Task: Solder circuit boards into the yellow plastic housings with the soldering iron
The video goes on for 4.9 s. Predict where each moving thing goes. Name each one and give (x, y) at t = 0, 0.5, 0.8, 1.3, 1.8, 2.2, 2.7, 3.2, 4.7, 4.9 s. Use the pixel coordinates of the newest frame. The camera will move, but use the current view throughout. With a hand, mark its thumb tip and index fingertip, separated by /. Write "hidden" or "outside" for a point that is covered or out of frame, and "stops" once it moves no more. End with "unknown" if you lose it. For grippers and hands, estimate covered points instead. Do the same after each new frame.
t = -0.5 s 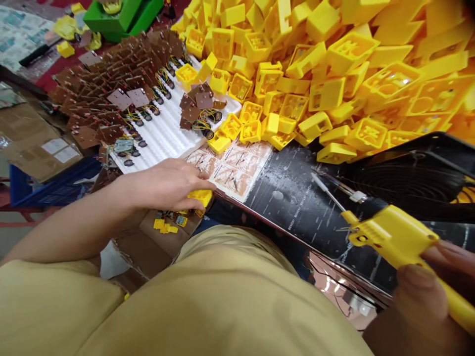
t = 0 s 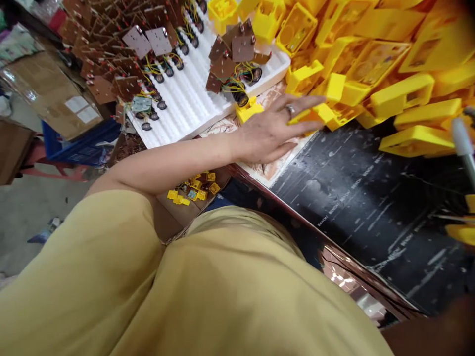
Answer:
yellow soldering iron: hidden hidden (446, 180) outside (452, 197) (456, 194) outside (453, 209) (421, 191) (421, 191)
yellow plastic housing: (304, 119) (316, 175) (314, 177) (375, 210) (373, 209) (368, 208) (388, 215) (387, 212) hidden hidden
yellow plastic housing: (328, 104) (356, 142) (354, 158) (354, 158) (354, 158) (357, 163) (350, 183) (350, 194) stops
yellow plastic housing: hidden (315, 109) (331, 120) (327, 190) stops
yellow plastic housing: (249, 109) (249, 109) (249, 109) (249, 109) (249, 109) (249, 109) (249, 109) (249, 109) (269, 158) (269, 159)
left hand: (294, 144)/(316, 134) (315, 174)/(336, 148) (322, 137)/(345, 124) (239, 183)/(244, 182) (215, 197)/(215, 198) (344, 179)/(373, 145) (387, 175)/(351, 157) (339, 196)/(381, 172) (282, 164)/(294, 165) (281, 156)/(305, 163)

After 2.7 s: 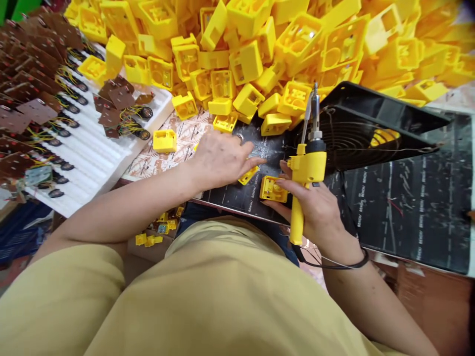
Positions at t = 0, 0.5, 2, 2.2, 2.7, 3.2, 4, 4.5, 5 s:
yellow soldering iron: (308, 166) (298, 170) (280, 165) (280, 164) (297, 159) (297, 159) (304, 156) hidden hidden
yellow plastic housing: (273, 189) (271, 187) hidden hidden (283, 189) (277, 190) (284, 185) (290, 181) (290, 181)
yellow plastic housing: (249, 174) (248, 183) (254, 183) (253, 182) (267, 180) (263, 180) (265, 180) (270, 180) (270, 180)
yellow plastic housing: (164, 140) (164, 140) (198, 175) (197, 176) (223, 173) (228, 175) stops
left hand: (261, 161)/(244, 154) (242, 188)/(257, 160) (197, 180)/(211, 175) (190, 176)/(213, 172) (221, 181)/(221, 151) (66, 18)/(78, 51) (206, 170)/(211, 172) (215, 168)/(212, 170) (213, 172)/(210, 174)
right hand: (270, 201)/(276, 183) (269, 198)/(271, 183) (257, 195)/(254, 183) (257, 194)/(254, 181) (267, 193)/(267, 173) (261, 192)/(265, 173) (261, 191)/(266, 186) unknown

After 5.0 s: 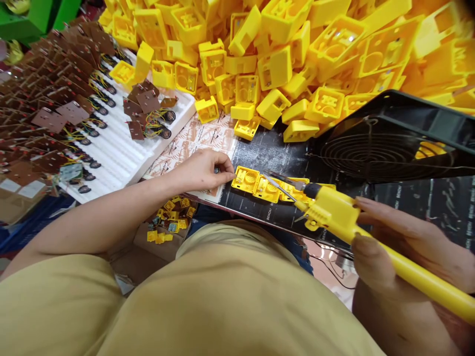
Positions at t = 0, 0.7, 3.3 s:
yellow soldering iron: hidden (294, 218) (285, 206)

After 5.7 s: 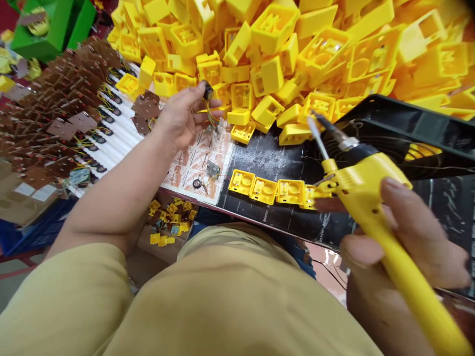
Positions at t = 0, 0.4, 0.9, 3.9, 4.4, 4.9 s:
yellow soldering iron: hidden (337, 112) (344, 103) hidden (320, 234) (325, 219)
bunch of wired circuit boards: (215, 127) (230, 143) (206, 117) (189, 129) stops
left hand: (199, 78)/(204, 90) (215, 68)/(232, 100) (212, 121)/(211, 112) (247, 182)/(243, 184) (249, 182)/(244, 185) (252, 176)/(250, 178)

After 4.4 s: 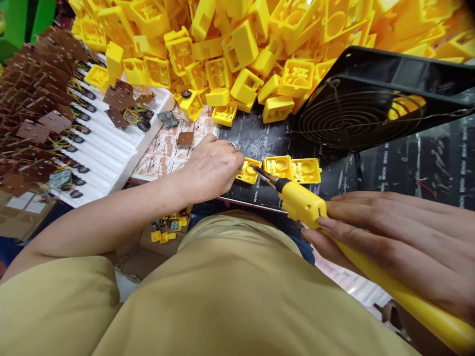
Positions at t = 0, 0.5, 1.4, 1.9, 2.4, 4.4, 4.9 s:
yellow soldering iron: (304, 204) (308, 189) (298, 191) (309, 188) (294, 190) (320, 197) (290, 194)
left hand: (236, 165)/(231, 170) (238, 159)/(237, 162) stops
right hand: (316, 240)/(323, 237) (317, 215)/(338, 181) (305, 213)/(306, 214) (329, 216)/(321, 214) (300, 212)/(310, 212) (318, 215)/(333, 211) (292, 212)/(302, 215)

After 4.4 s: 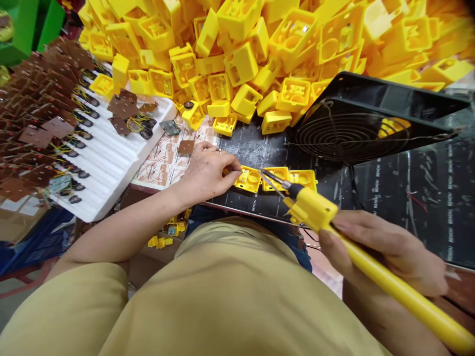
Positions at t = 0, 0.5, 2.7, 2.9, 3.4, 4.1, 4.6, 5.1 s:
yellow soldering iron: (315, 210) (286, 206) (294, 161) (276, 156) (279, 160) (291, 158) (233, 150) (276, 148)
yellow plastic housing: (275, 179) (275, 179) (267, 181) (248, 179) (250, 182) (259, 178) (257, 180) (254, 182)
yellow plastic housing: (248, 179) (249, 179) (150, 233) hidden hidden hidden hidden hidden
yellow plastic housing: (224, 125) (224, 125) (224, 125) (226, 124) (219, 173) (219, 177) (216, 179) (236, 178)
yellow plastic housing: (218, 109) (218, 109) (218, 109) (216, 107) (237, 160) (220, 140) (192, 175) (213, 176)
left hand: (237, 171)/(236, 174) (239, 169)/(236, 173) (168, 193)/(174, 159) (231, 147)/(234, 122) (219, 184)/(214, 177) (217, 127)/(220, 144) (194, 188)/(196, 163) (196, 140)/(191, 140)
right hand: (313, 227)/(327, 224) (288, 223)/(298, 227) (272, 193)/(273, 185) (256, 192)/(256, 182) (257, 194)/(253, 182) (265, 192)/(264, 179) (220, 194)/(215, 179) (250, 193)/(248, 176)

